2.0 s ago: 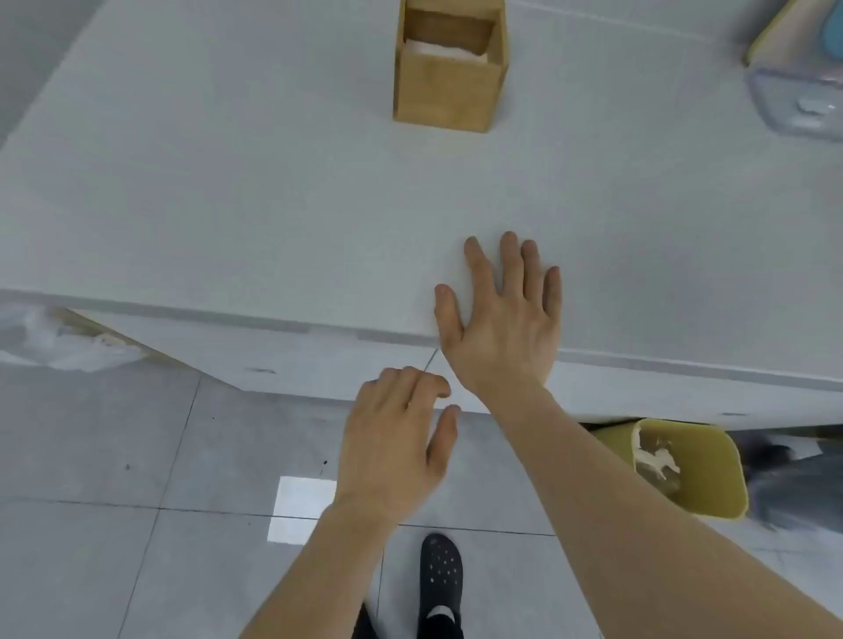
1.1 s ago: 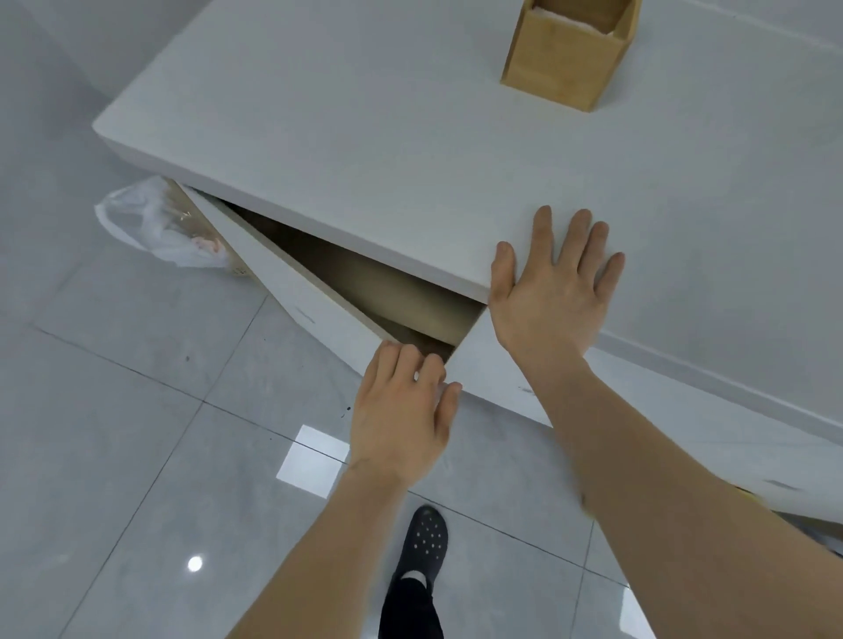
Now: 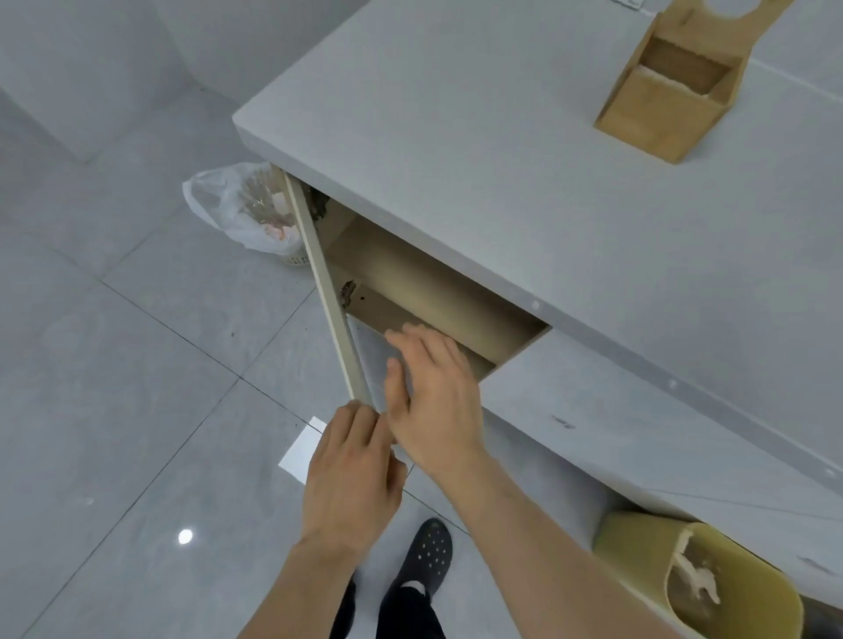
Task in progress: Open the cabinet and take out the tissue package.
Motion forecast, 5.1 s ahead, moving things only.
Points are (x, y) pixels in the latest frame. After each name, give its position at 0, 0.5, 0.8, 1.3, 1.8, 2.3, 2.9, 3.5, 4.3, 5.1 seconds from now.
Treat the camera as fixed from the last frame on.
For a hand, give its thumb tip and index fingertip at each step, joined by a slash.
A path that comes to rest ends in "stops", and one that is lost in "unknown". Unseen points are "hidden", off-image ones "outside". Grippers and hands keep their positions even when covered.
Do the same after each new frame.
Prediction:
white cabinet door: (329, 300) (305, 321) (328, 282) stops
clear plastic zip bag: hidden hidden hidden hidden (487, 181) (487, 181) (468, 192) (429, 241) (367, 271) (250, 224)
stack of white tissues: hidden hidden hidden hidden (503, 180) (503, 180) (481, 188) (444, 233) (386, 265) (250, 228)
left hand: (385, 464)/(389, 442) (264, 481)/(281, 453) (308, 400)/(313, 377) (369, 291)/(368, 271) (422, 244)/(420, 220) (445, 223)/(442, 196) (448, 219)/(443, 190) (418, 231)/(406, 222) (371, 272)/(379, 285) (141, 235)/(115, 223)
right hand: (398, 363)/(391, 342) (387, 358)/(376, 358) (412, 339)/(409, 330) (446, 281)/(447, 269) (473, 237)/(484, 229) (494, 211)/(503, 198) (481, 216)/(477, 208) (454, 256)/(449, 253) (380, 272)/(377, 288) (275, 195)/(251, 204)

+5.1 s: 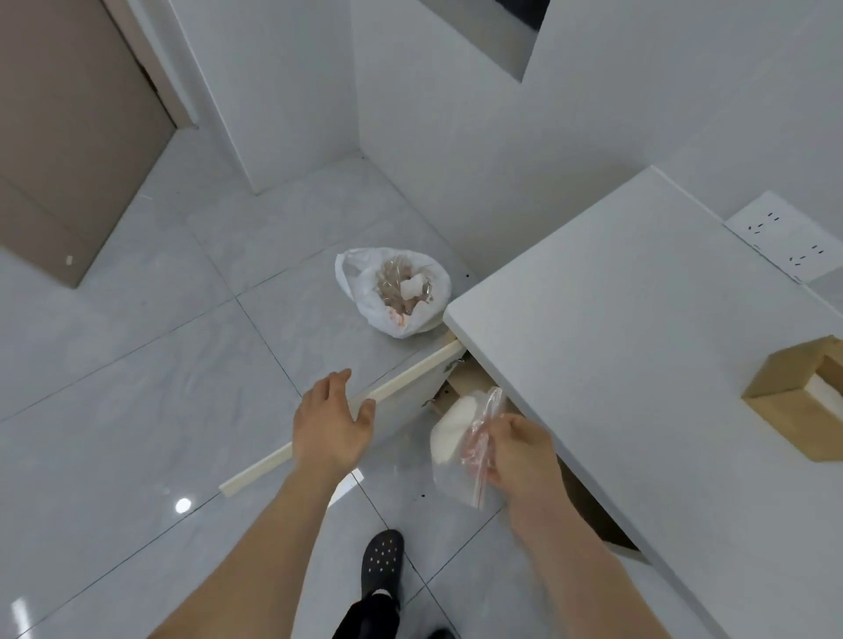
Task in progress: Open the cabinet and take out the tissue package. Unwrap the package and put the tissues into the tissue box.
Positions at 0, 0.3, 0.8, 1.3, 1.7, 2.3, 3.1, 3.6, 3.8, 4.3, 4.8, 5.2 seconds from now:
white cabinet door: (369, 415) (372, 430) (454, 480) (598, 512) (683, 554) hidden hidden hidden hidden hidden hidden hidden
clear plastic zip bag: (465, 445) (483, 446) (578, 434) (751, 461) (831, 453) outside outside outside outside outside outside outside
stack of white tissues: (453, 430) (470, 434) (541, 424) (713, 448) (806, 445) outside (838, 371) (835, 355) outside (809, 317) (827, 279) (830, 280)
left hand: (366, 398)/(344, 371) (372, 436)/(343, 424) (446, 516)/(431, 497) (568, 528)/(569, 502) (621, 438)/(627, 434) outside outside (831, 290)/outside outside outside outside outside
right hand: (490, 430)/(476, 440) (512, 435)/(519, 450) (621, 409)/(608, 399) (788, 434)/(770, 428) outside/(839, 444) outside outside outside outside outside outside outside

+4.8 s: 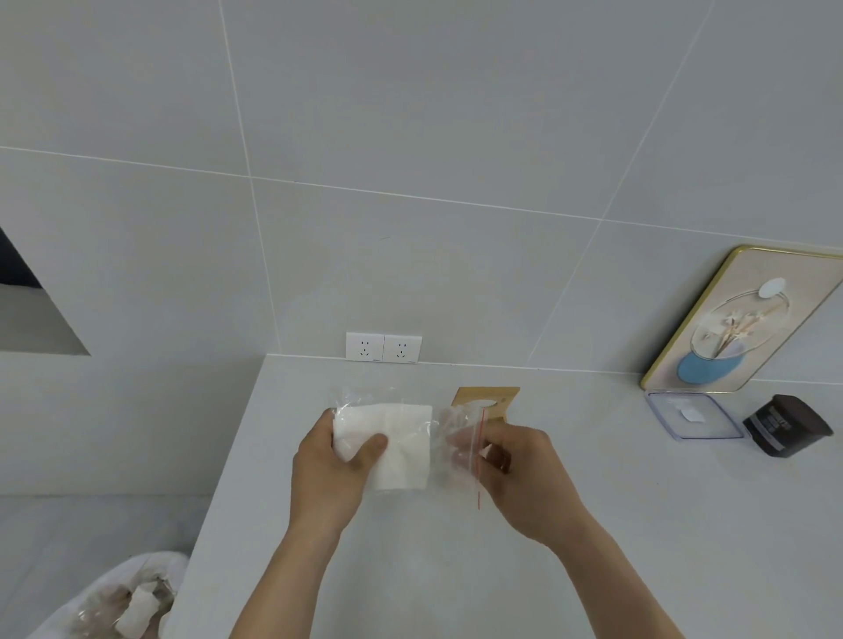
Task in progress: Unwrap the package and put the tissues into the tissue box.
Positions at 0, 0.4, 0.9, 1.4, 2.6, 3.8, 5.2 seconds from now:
clear plastic zip bag: (411, 445) (409, 446) (410, 451) (412, 462) (354, 517) (332, 532) (332, 532)
stack of white tissues: (386, 445) (387, 443) (388, 451) (397, 464) (433, 482) (486, 433) (476, 444)
left hand: (380, 436)/(364, 422) (379, 429)/(369, 413) (382, 438)/(383, 418) (393, 457)/(384, 432) (369, 458)/(366, 464) (461, 438)/(458, 429) (458, 446)/(452, 433)
right hand: (469, 454)/(453, 453) (481, 470)/(441, 458) (434, 465)/(431, 474) (428, 474)/(428, 463) (461, 485)/(457, 476) (512, 435)/(521, 430) (509, 458)/(497, 440)

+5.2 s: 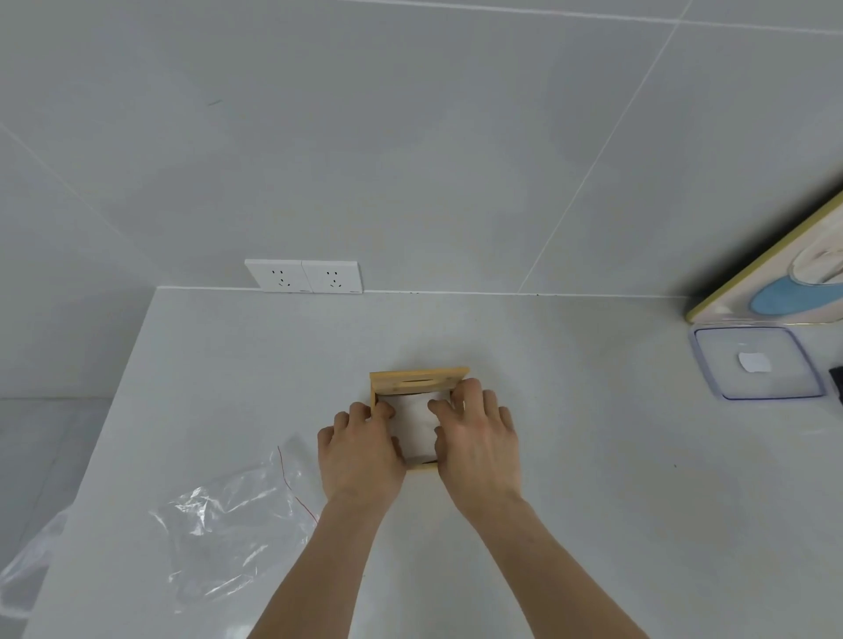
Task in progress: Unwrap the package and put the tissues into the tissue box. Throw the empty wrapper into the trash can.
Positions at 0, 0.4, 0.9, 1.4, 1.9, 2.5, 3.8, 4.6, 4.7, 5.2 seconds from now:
clear plastic zip bag: (237, 527) (237, 527) (237, 527) (237, 527) (237, 527) (266, 517) (125, 458) (125, 490) (120, 497) (106, 491)
left hand: (388, 433)/(387, 408) (380, 436)/(387, 401) (377, 437)/(386, 397) (392, 432)/(390, 400) (306, 439)/(304, 428) (214, 515)/(204, 464) outside/(21, 478) (2, 503)/outside (40, 530)/(1, 488) outside/(12, 494)
right hand: (458, 451)/(444, 424) (467, 441)/(446, 408) (463, 440)/(448, 410) (444, 428)/(441, 400) (421, 457)/(421, 454) (263, 601)/(291, 584) (129, 500)/(137, 501) (162, 501)/(128, 524) (137, 507)/(112, 516) (46, 552)/(138, 472)

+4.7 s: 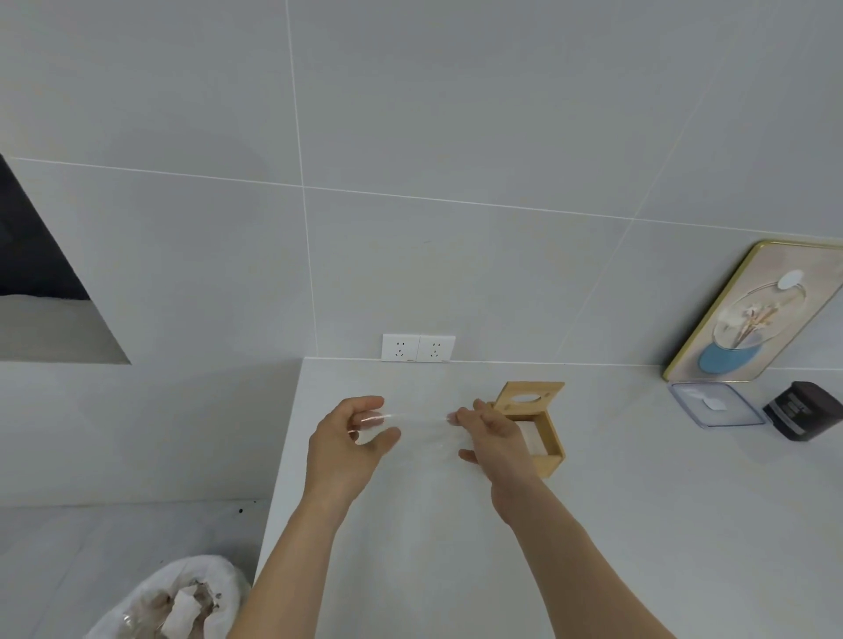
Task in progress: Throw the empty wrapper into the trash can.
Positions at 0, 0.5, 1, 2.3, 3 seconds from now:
clear plastic zip bag: (415, 427) (410, 422) (409, 417) (130, 582) (143, 625)
left hand: (394, 432)/(384, 403) (382, 392)/(378, 413) (397, 409)/(365, 394) (68, 611)/(61, 607) outside
right hand: (456, 410)/(443, 415) (431, 421)/(446, 398) (445, 390)/(456, 388) (158, 550)/(157, 540) (133, 610)/(156, 590)

